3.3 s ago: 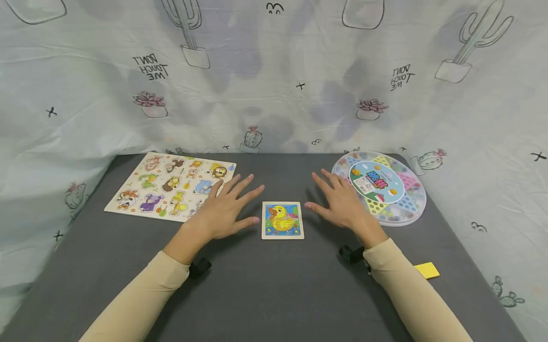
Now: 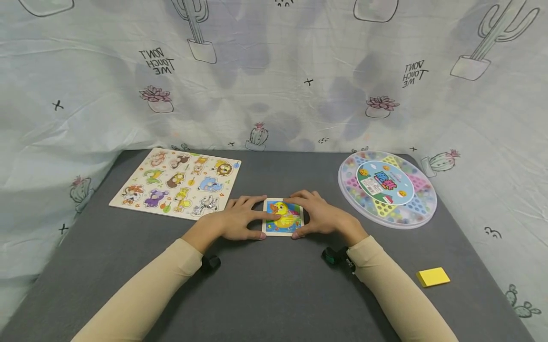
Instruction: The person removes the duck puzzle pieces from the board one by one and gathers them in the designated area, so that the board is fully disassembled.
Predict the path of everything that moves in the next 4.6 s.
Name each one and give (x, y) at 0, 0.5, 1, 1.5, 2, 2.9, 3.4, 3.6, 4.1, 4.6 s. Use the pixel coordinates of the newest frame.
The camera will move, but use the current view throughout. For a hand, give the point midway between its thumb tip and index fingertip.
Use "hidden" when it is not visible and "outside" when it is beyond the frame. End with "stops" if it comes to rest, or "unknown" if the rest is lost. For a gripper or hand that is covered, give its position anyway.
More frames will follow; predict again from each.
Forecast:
right hand: (284, 219) (281, 218) (275, 212) stops

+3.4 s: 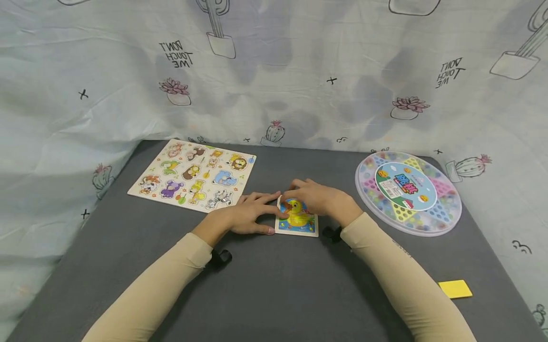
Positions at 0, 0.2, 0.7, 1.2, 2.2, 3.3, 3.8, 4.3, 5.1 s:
blue jigsaw piece with orange beak: (284, 205) (284, 205) (284, 204) (285, 205) (290, 206) (291, 204) (293, 202) (296, 202) (304, 196)
right hand: (291, 207) (287, 207) (285, 206) (287, 208) (291, 207) (288, 203) (290, 202) (293, 204) (302, 198)

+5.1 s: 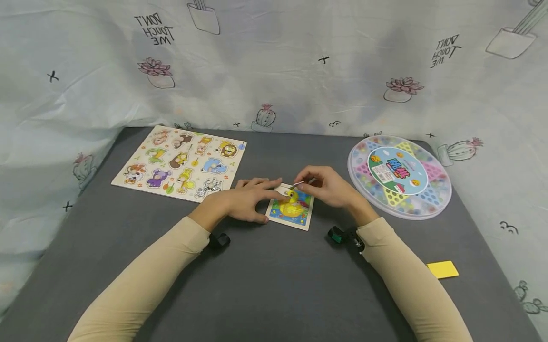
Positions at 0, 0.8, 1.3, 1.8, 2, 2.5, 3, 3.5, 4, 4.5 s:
wooden duck puzzle board: (291, 208) (281, 205) stops
blue jigsaw piece with orange beak: (296, 185) (305, 182) (310, 186) (314, 191) (314, 193) (312, 195) stops
right hand: (294, 187) (304, 180) (308, 182) (309, 188) (309, 190) (307, 192) (308, 193) (311, 192) (310, 191) (306, 184)

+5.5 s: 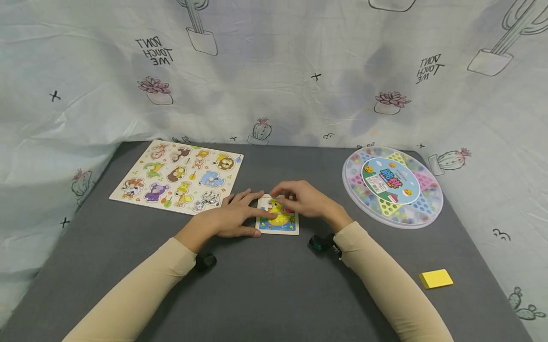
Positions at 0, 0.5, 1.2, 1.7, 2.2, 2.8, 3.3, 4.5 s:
yellow duck head jigsaw piece: (277, 204) (276, 203) (276, 203) (278, 202) (280, 198) (291, 197) (304, 196) (323, 205)
right hand: (272, 200) (269, 204) (269, 203) (270, 202) (274, 197) (288, 195) (301, 195) (320, 204)

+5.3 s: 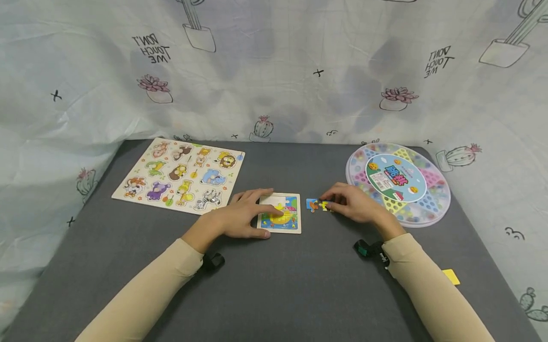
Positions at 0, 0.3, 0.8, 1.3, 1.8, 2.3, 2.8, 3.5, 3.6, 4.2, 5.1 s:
blue jigsaw piece with pink patch: (291, 202) (291, 202) (291, 202) (291, 202) (290, 204) (291, 204) (290, 202) (292, 201) (293, 200) (294, 198) (303, 198)
right hand: (323, 204) (323, 201) (304, 195) (287, 194) (283, 198) (282, 205) (282, 206) (286, 204) (286, 202) (287, 198) (295, 198)

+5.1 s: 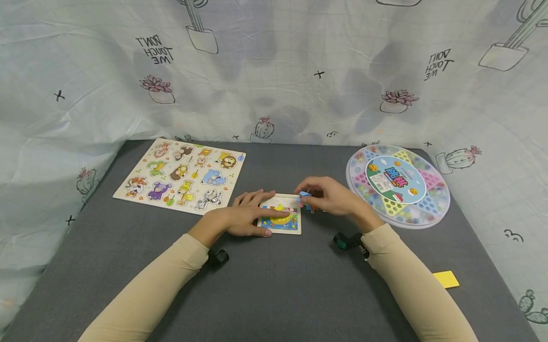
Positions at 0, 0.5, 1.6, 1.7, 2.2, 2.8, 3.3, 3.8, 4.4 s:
blue jigsaw piece with pink patch: (305, 198) (318, 200) (346, 209) (346, 210) (344, 208) (343, 208) (343, 209) (340, 212) hidden
right hand: (296, 198) (310, 200) (340, 208) (341, 209) (339, 207) (338, 208) (339, 208) (326, 202) (305, 197)

